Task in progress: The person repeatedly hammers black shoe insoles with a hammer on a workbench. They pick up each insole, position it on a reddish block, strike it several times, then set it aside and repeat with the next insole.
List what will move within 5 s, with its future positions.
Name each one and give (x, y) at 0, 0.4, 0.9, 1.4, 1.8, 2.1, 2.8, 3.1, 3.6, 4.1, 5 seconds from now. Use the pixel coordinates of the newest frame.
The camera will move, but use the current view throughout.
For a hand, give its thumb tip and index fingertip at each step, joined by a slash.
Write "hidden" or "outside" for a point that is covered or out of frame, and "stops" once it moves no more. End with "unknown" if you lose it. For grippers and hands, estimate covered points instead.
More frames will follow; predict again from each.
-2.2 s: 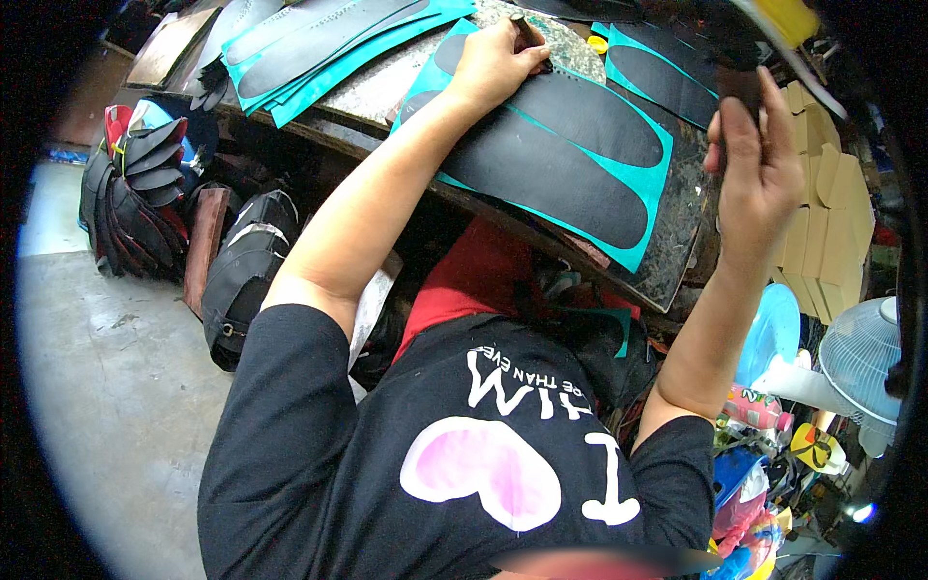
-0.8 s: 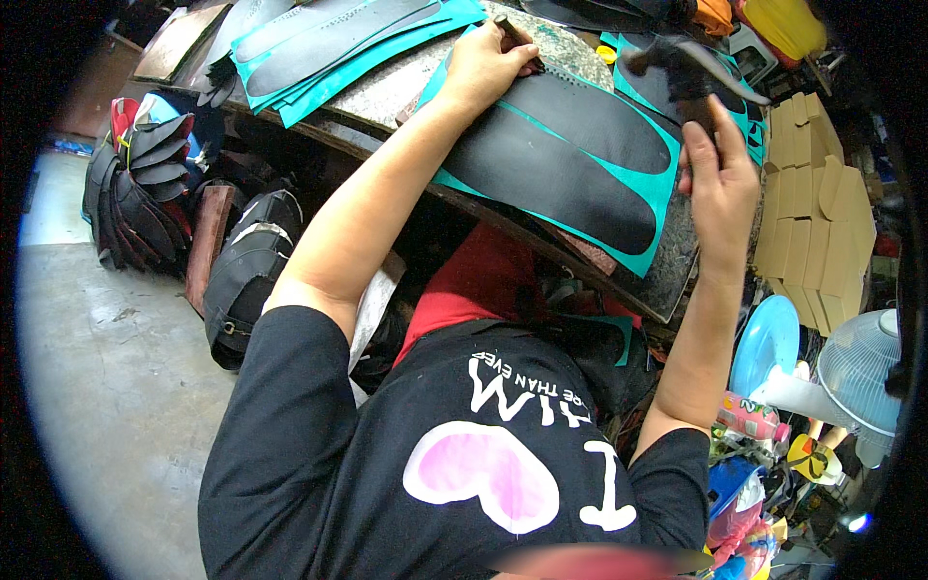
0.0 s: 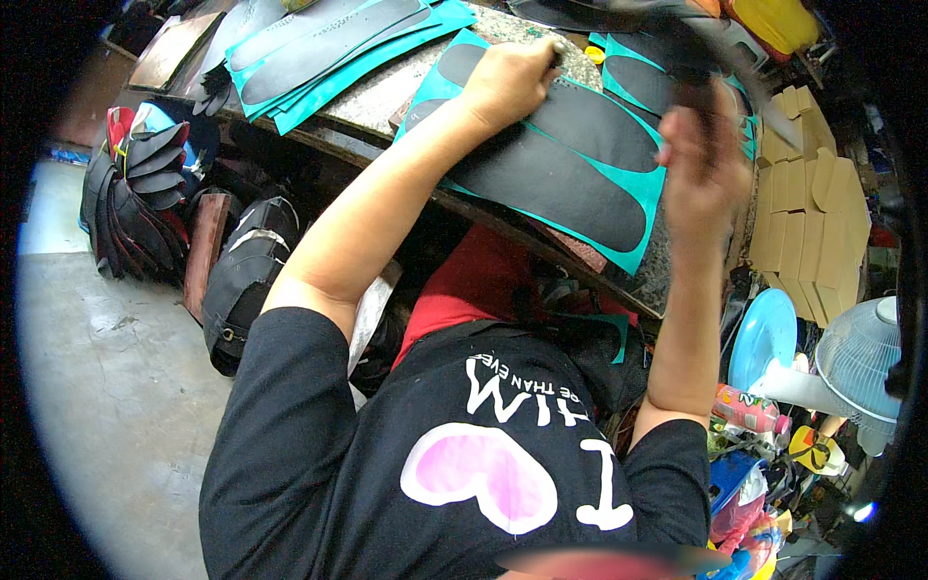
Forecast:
claw hammer with wooden handle: (696, 84) (700, 94) (669, 127) (713, 163) (678, 123) (706, 80) (630, 101) (669, 111) (657, 115) (693, 185) (698, 209)
metal hole punch: (554, 57) (532, 50) (504, 26) (498, 9) (508, 42) (547, 52) (557, 66) (519, 44) (532, 45) (484, 15) (331, 56)
teal sheet with two black insoles: (539, 149) (539, 149) (539, 149) (539, 149) (539, 149) (539, 149) (539, 149) (539, 149) (539, 149) (539, 149) (488, 85)
left hand: (554, 69)/(548, 57) (547, 58)/(541, 58) (536, 35)/(531, 33) (504, 9)/(503, 9) (527, 51)/(524, 51) (550, 65)/(547, 54) (555, 66)/(548, 53) (536, 48)/(527, 46) (542, 50)/(536, 42) (498, 12)/(493, 16) (342, 48)/(343, 45)
right hand: (664, 107)/(687, 74) (696, 118)/(707, 92) (664, 141)/(674, 120) (712, 169)/(705, 154) (676, 140)/(680, 117) (684, 109)/(705, 69) (631, 112)/(648, 82) (664, 125)/(677, 106) (650, 126)/(665, 101) (688, 194)/(696, 185) (613, 102)/(629, 72)

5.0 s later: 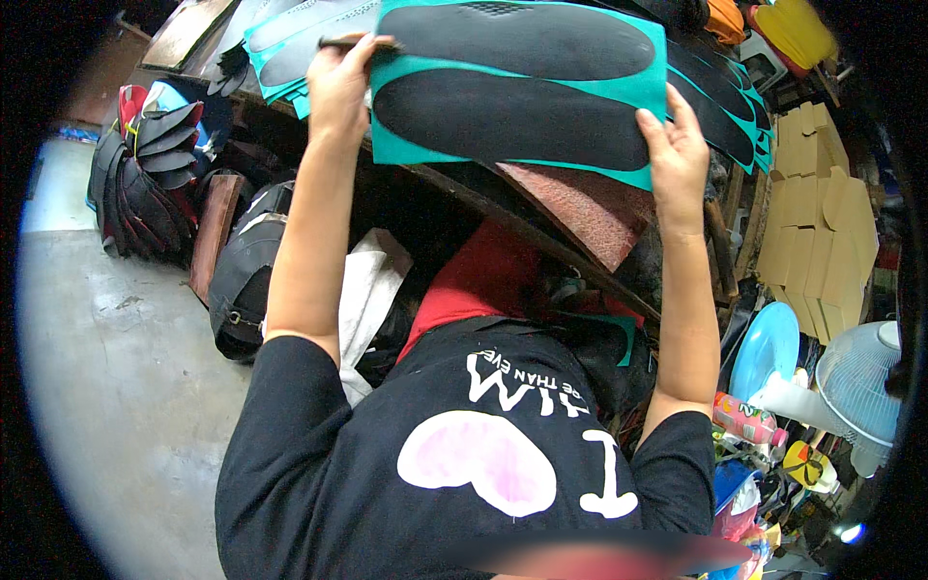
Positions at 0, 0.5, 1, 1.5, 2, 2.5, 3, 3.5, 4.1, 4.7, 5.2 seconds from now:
claw hammer with wooden handle: (713, 220) (713, 220) (713, 220) (713, 220) (713, 220) (736, 203) (617, 79) (692, 84) (668, 95) (650, 112) (656, 115)
metal hole punch: (355, 42) (411, 66) (421, 69) (431, 72) (483, 33) (494, 45) (543, 54) (532, 48) (558, 60) (568, 72) (575, 73)
teal sheet with two black insoles: (516, 83) (526, 93) (647, 22) (536, 91) (524, 81) stops
left hand: (367, 35)/(368, 32) (427, 60)/(425, 55) outside (445, 66)/(441, 63) (498, 36)/(491, 32) (509, 47)/(505, 44) (544, 60)/(540, 48) (544, 60)/(534, 48) (556, 66)/(549, 54) (563, 73)/(556, 65) (578, 80)/(567, 67)
right hand: (637, 108)/(654, 79) (630, 164)/(664, 135) (700, 85)/(714, 58) (639, 139)/(639, 110) (624, 156)/(637, 119) (726, 206)/(731, 202) (636, 93)/(650, 64) (664, 102)/(683, 71) (660, 115)/(680, 90) (646, 124)/(661, 102) (664, 135)/(683, 110)

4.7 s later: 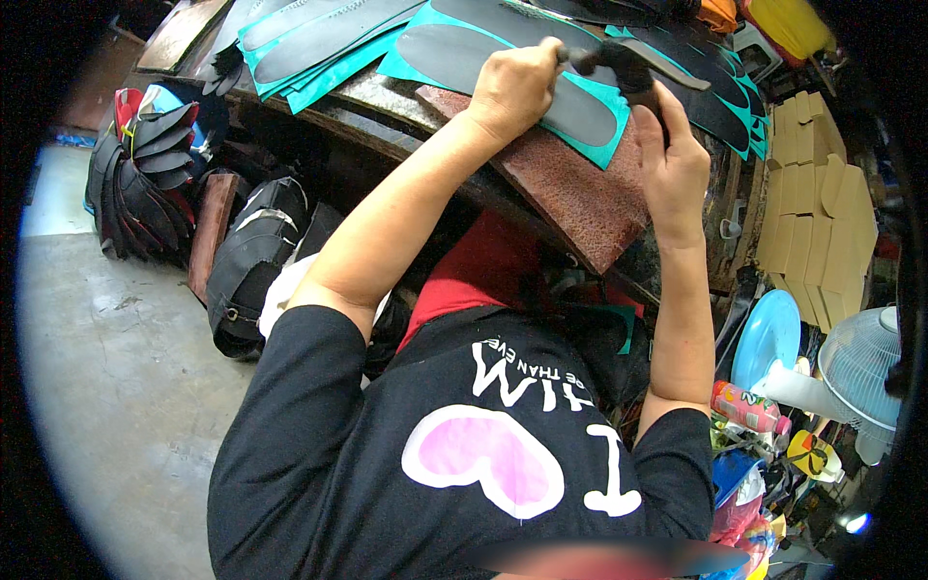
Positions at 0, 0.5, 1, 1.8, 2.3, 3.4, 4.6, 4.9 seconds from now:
claw hammer with wooden handle: (641, 94) (647, 96) (675, 98) (650, 152) (650, 153) (629, 77) (639, 146) (638, 144)
metal hole punch: (560, 61) (567, 61) (570, 64) (504, 24) (498, 25) (526, 34) (612, 23) outside
left hand: (555, 62)/(547, 54) (570, 68)/(559, 55) (574, 77)/(566, 63) (521, 29)/(516, 28) (517, 32)/(510, 27) (530, 43)/(522, 38) (614, 35)/(610, 25) (602, 4)/outside
right hand: (638, 108)/(653, 86) (656, 117)/(675, 93) (678, 126)/(696, 99) (649, 167)/(663, 146) (648, 167)/(663, 147) (623, 87)/(632, 68) (633, 157)/(646, 136) (634, 157)/(646, 137)

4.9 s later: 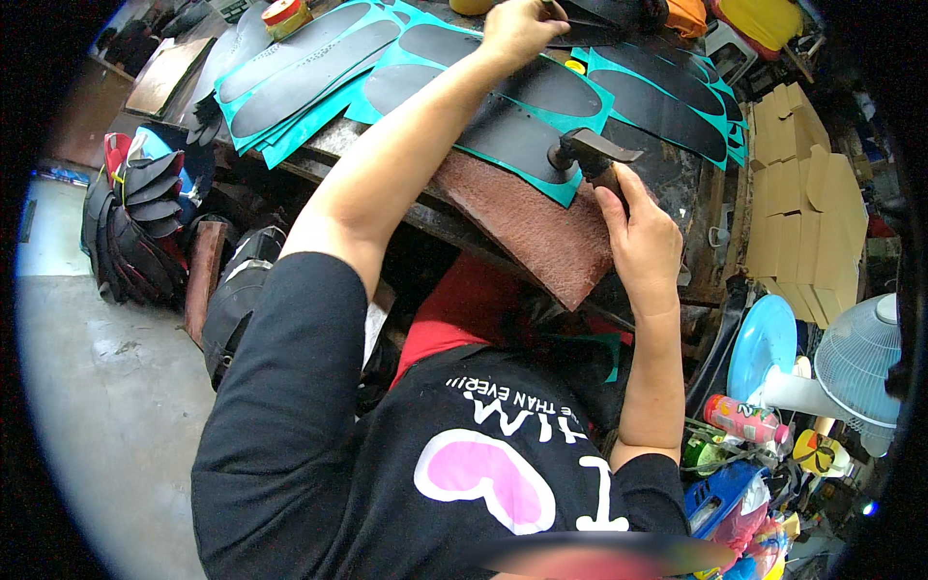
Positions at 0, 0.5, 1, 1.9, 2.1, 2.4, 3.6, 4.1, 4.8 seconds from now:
claw hammer with wooden handle: (603, 175) (599, 179) (601, 176) (683, 88) (598, 110) (660, 106) (723, 129) (638, 138) (609, 106)
metal hole punch: (551, 10) (571, 42) (553, 13) (502, 76) (506, 76) (479, 75) (502, 80) (448, 66) (468, 69)
left hand: (564, 27)/(559, 22) (572, 59)/(575, 51) (554, 14)/(550, 11) (504, 87)/(499, 76) (507, 83)/(499, 70) (492, 80)/(485, 74) (517, 89)/(508, 80) (467, 70)/(461, 68) (487, 71)/(480, 69)
right hand: (602, 188)/(615, 164) (598, 195)/(613, 166) (600, 192)/(613, 167) (649, 111)/(674, 69) (594, 119)/(605, 92) (652, 128)/(671, 93) (688, 148)/(710, 116) (631, 150)/(645, 127) (604, 111)/(620, 92)

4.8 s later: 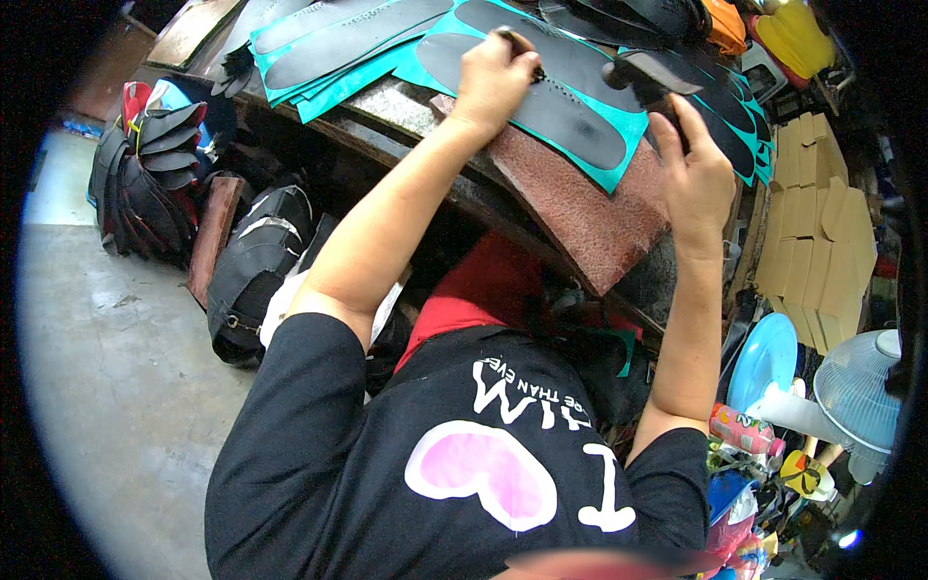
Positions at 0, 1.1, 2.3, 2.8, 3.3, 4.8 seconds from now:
claw hammer with wooden handle: (660, 107) (708, 118) (651, 110) (654, 111) (648, 110) (661, 124)
metal hole punch: (521, 51) (538, 61) (528, 50) (566, 68) (574, 80) (532, 55)
left hand: (539, 56)/(532, 53) (560, 67)/(553, 60) (546, 58)/(537, 50) (568, 81)/(565, 66) (575, 90)/(569, 72) (550, 61)/(541, 54)
right hand: (656, 112)/(671, 96) (701, 137)/(716, 112) (642, 118)/(658, 97) (643, 122)/(656, 106) (655, 119)/(669, 98) (653, 137)/(669, 115)

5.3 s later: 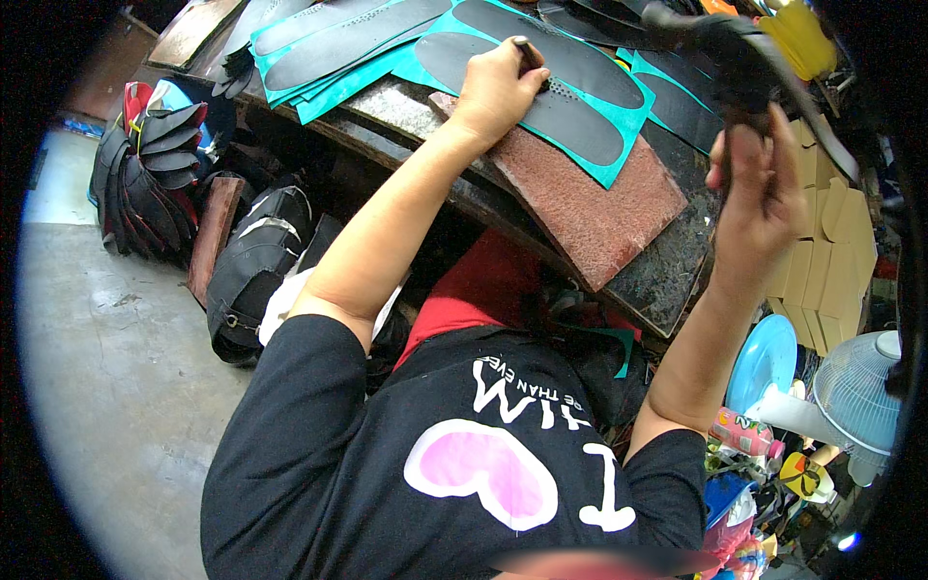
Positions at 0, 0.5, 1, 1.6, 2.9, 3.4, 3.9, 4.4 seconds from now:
claw hammer with wooden handle: (745, 113) (723, 201) (718, 210) (711, 223) stops
metal hole punch: (529, 59) (441, 24) (457, 35) (271, 58) (463, 68) (442, 60) (370, 56) (421, 92)
teal sheet with two black insoles: (529, 84) (529, 84) (543, 77) (350, 29) stops
teal sheet with two black insoles: (679, 101) (679, 101) (679, 101) (679, 101) (699, 106) (787, 138) (551, 142) (561, 143)
reddish rectangular block: (563, 183) (563, 183) (563, 183) (548, 147) (551, 157) stops
left hand: (547, 71)/(535, 61) (458, 24)/(450, 22) (469, 30)/(463, 32) (285, 51)/(273, 53) (478, 67)/(471, 63) (458, 52)/(452, 49) (385, 47)/(384, 43) (434, 88)/(430, 83)
right hand: (729, 131)/(740, 99) (713, 206)/(731, 186) (630, 179)/(646, 150) (603, 195)/(622, 157) (726, 154)/(756, 135) (857, 192)/(863, 186) (665, 207)/(670, 193) (650, 218)/(652, 203)

